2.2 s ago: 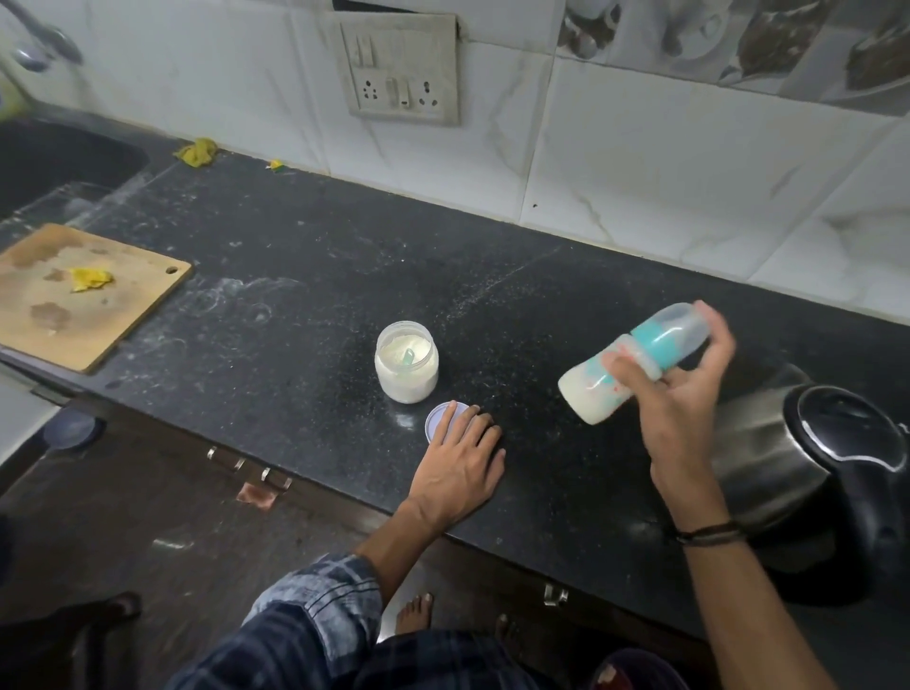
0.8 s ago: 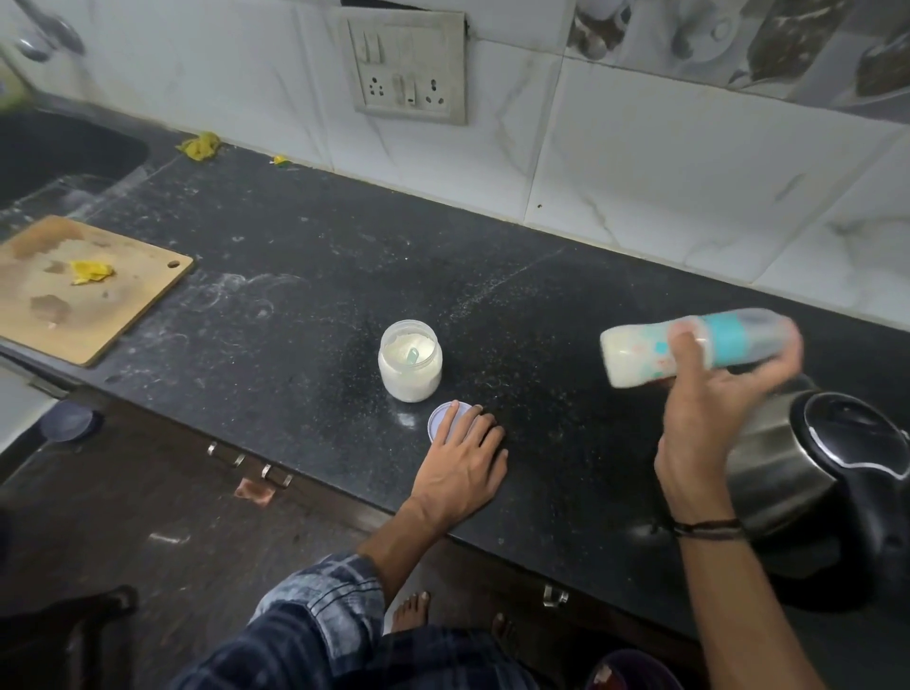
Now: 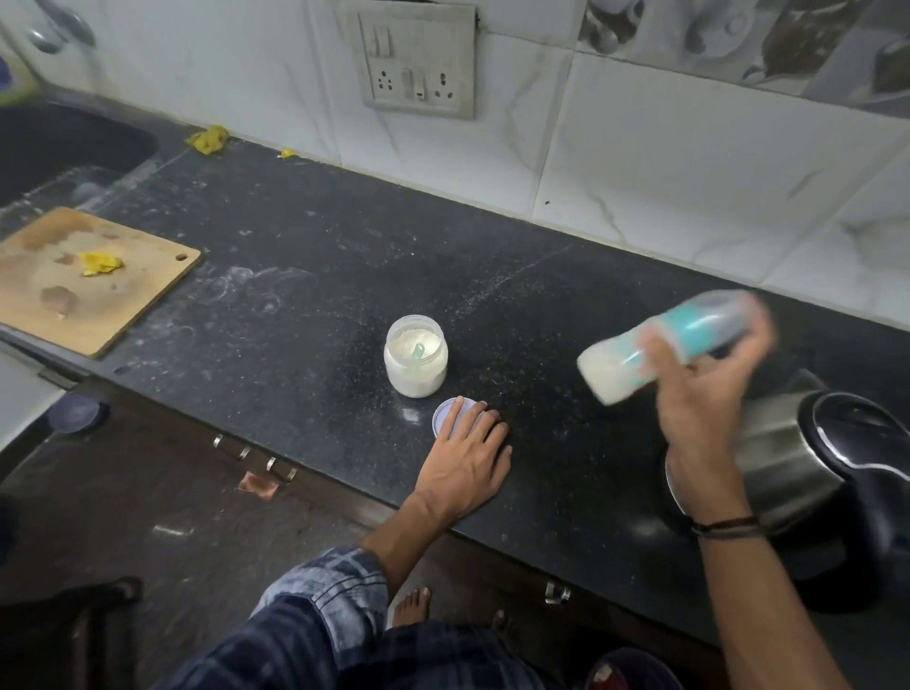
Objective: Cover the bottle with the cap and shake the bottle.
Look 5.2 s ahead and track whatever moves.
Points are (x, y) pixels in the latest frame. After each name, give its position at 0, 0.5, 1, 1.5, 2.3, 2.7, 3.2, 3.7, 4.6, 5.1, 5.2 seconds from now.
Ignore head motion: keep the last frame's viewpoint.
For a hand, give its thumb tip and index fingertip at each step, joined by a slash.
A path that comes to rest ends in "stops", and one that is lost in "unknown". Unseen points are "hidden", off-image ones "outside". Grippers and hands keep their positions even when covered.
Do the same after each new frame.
capped baby bottle with teal collar: (665, 346) (673, 346) (661, 351) (688, 342) (659, 354) (708, 344) (714, 339) (735, 343) (683, 355) (675, 353) (738, 345)
right hand: (656, 324)/(753, 294) (673, 323)/(756, 298) (661, 329)/(738, 302) (676, 325)/(768, 301) (663, 335)/(743, 300) (695, 323)/(774, 309) (700, 317)/(786, 302) (716, 321)/(801, 317) (689, 334)/(769, 318) (677, 334)/(753, 313) (721, 322)/(793, 323)

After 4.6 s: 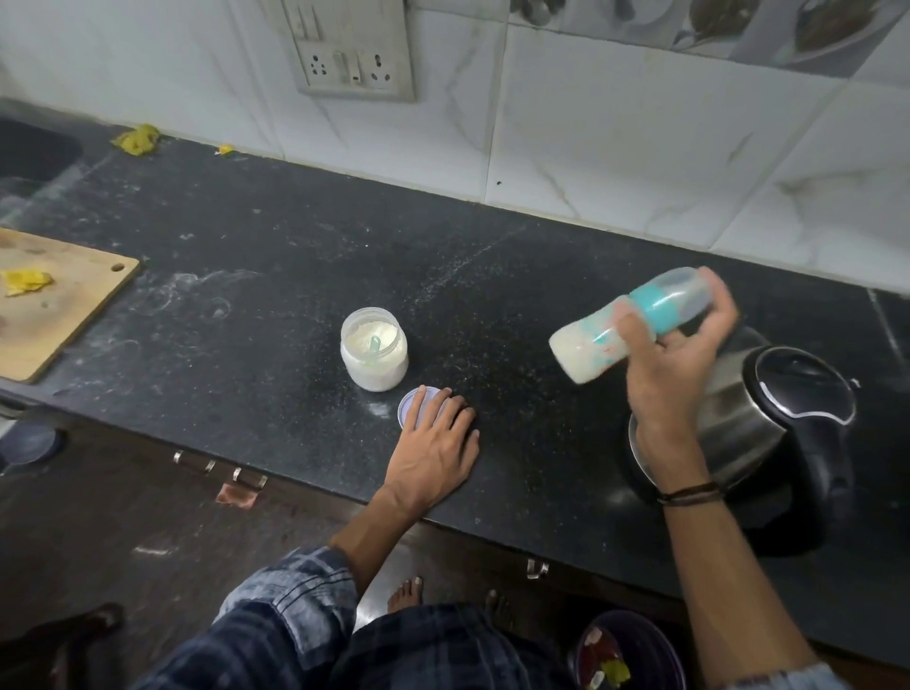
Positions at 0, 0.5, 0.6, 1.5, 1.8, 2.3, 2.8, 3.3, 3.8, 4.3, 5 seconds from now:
capped baby bottle with teal collar: (631, 324) (624, 323) (682, 309) (640, 318) (680, 304) (667, 309) (642, 328) (658, 323) (663, 317) (660, 322) (632, 327)
right hand: (634, 303)/(709, 280) (623, 304)/(694, 277) (663, 288)/(731, 283) (641, 296)/(713, 281) (659, 286)/(736, 277) (656, 287)/(745, 268) (640, 307)/(708, 283) (658, 303)/(732, 282) (655, 299)/(732, 273) (652, 303)/(724, 288) (634, 310)/(699, 287)

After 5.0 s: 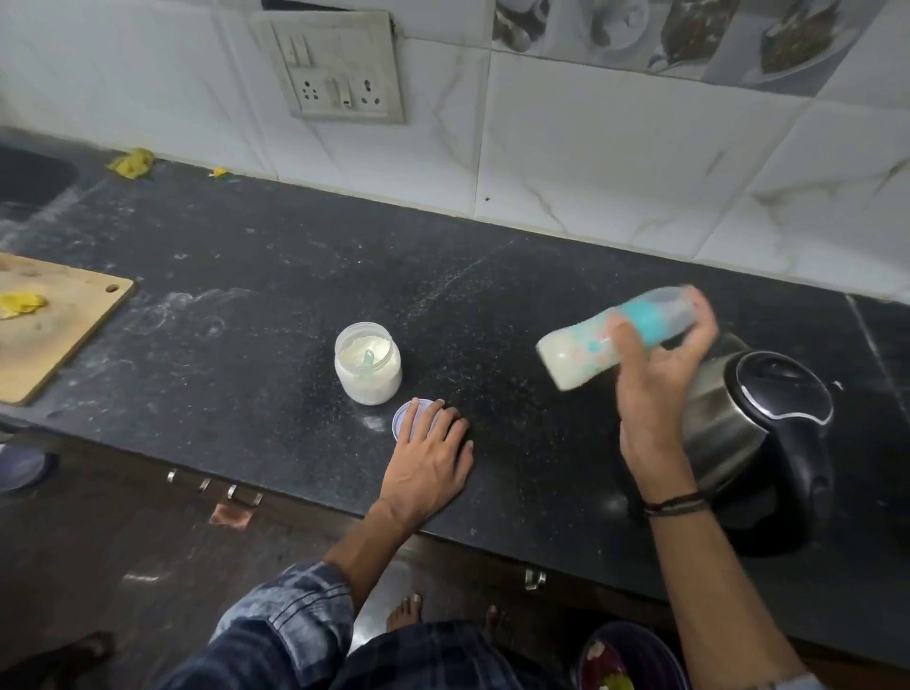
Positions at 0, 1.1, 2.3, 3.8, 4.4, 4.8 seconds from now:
capped baby bottle with teal collar: (617, 336) (606, 336) (635, 328) (655, 333) (585, 358) (654, 342)
right hand: (617, 319)/(679, 295) (614, 310)/(676, 283) (625, 305)/(675, 293) (642, 312)/(699, 303) (591, 336)/(648, 312) (639, 322)/(693, 311)

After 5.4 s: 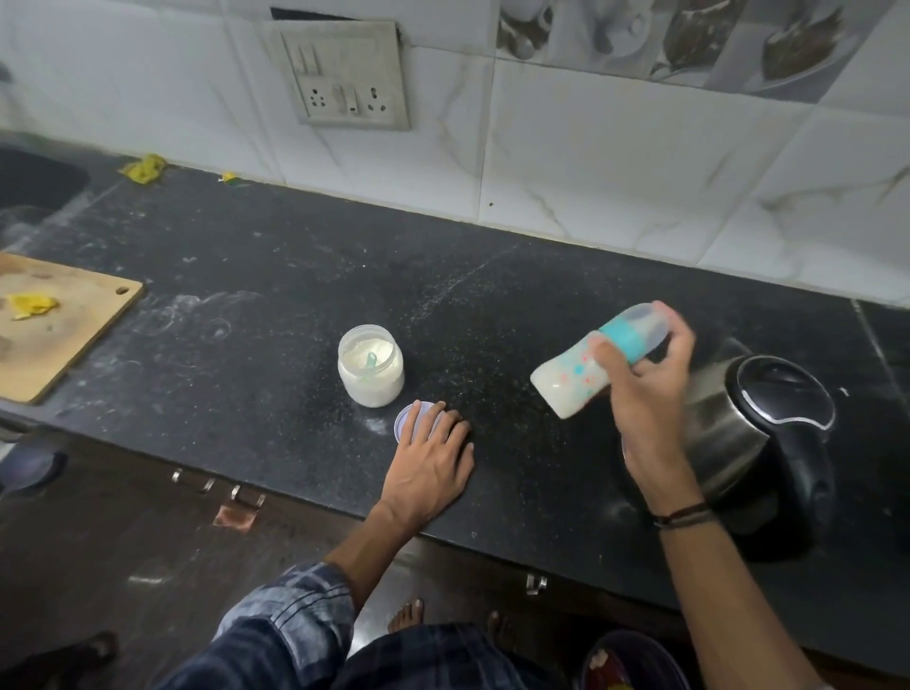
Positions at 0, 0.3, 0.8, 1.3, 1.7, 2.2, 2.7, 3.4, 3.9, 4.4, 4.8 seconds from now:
capped baby bottle with teal collar: (601, 359) (606, 348) (596, 354) (582, 353) (654, 330) (627, 343) (632, 337) (601, 353) (610, 349) (613, 343) (682, 336)
right hand: (607, 337)/(667, 309) (611, 326)/(667, 295) (600, 331)/(650, 299) (584, 332)/(633, 300) (647, 308)/(702, 300) (627, 321)/(684, 300) (632, 315)/(689, 298) (603, 330)/(657, 302) (616, 320)/(668, 302) (626, 312)/(679, 295) (683, 310)/(739, 312)

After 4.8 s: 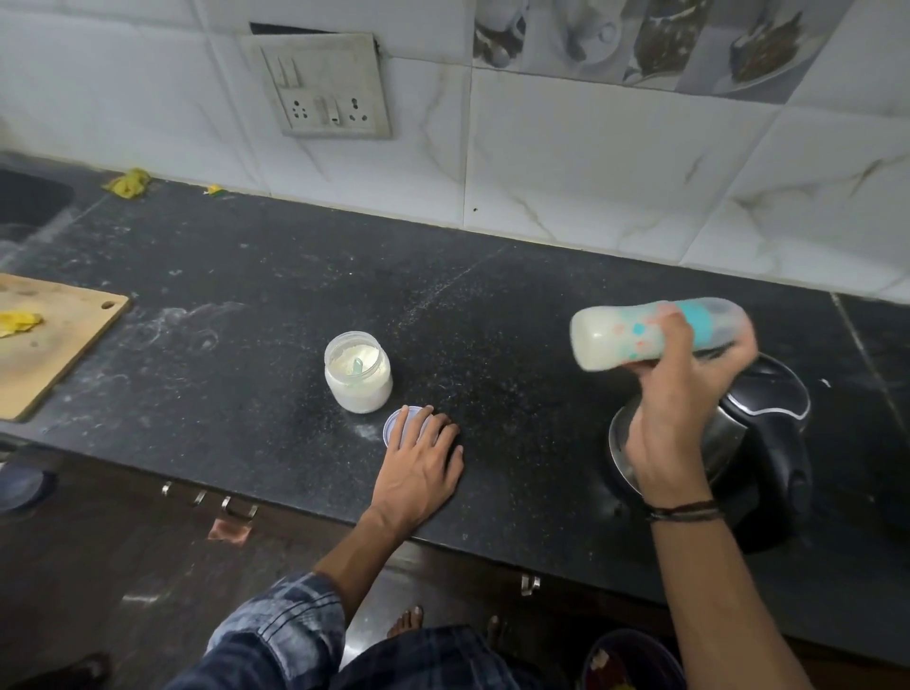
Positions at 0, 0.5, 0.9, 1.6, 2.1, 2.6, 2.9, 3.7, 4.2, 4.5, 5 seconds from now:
capped baby bottle with teal collar: (658, 333) (620, 349) (644, 342) (642, 340) (621, 343) (598, 352) (616, 348) (601, 351) (608, 349) (610, 348) (602, 357)
right hand: (657, 307)/(713, 307) (620, 325)/(675, 306) (640, 316)/(695, 309) (637, 316)/(689, 309) (620, 317)/(675, 298) (598, 327)/(650, 299) (615, 321)/(670, 303) (603, 327)/(656, 302) (612, 320)/(665, 295) (609, 324)/(665, 304) (605, 330)/(655, 304)

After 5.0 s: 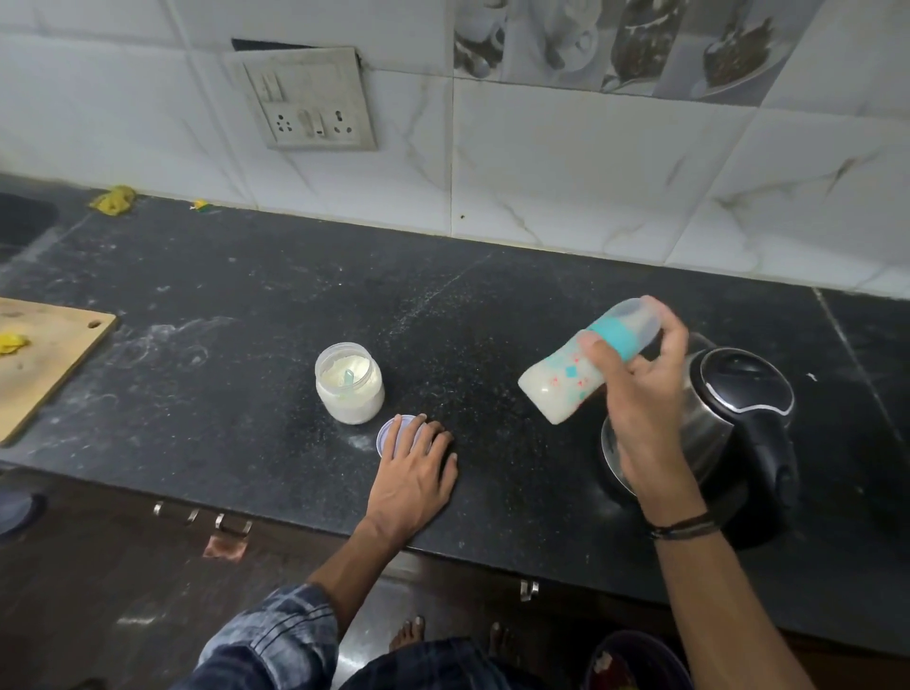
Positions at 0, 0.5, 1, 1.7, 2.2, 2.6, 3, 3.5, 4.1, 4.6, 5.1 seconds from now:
capped baby bottle with teal collar: (591, 360) (590, 360) (595, 353) (630, 338) (635, 338) (590, 356) (643, 335) (614, 350) (649, 327) (638, 338) (616, 339)
right hand: (593, 333)/(641, 306) (599, 331)/(646, 309) (596, 325)/(645, 298) (627, 315)/(672, 306) (629, 314)/(680, 298) (598, 325)/(647, 296) (635, 312)/(690, 295) (612, 322)/(666, 302) (641, 303)/(689, 293) (635, 312)/(686, 296) (615, 311)/(671, 290)

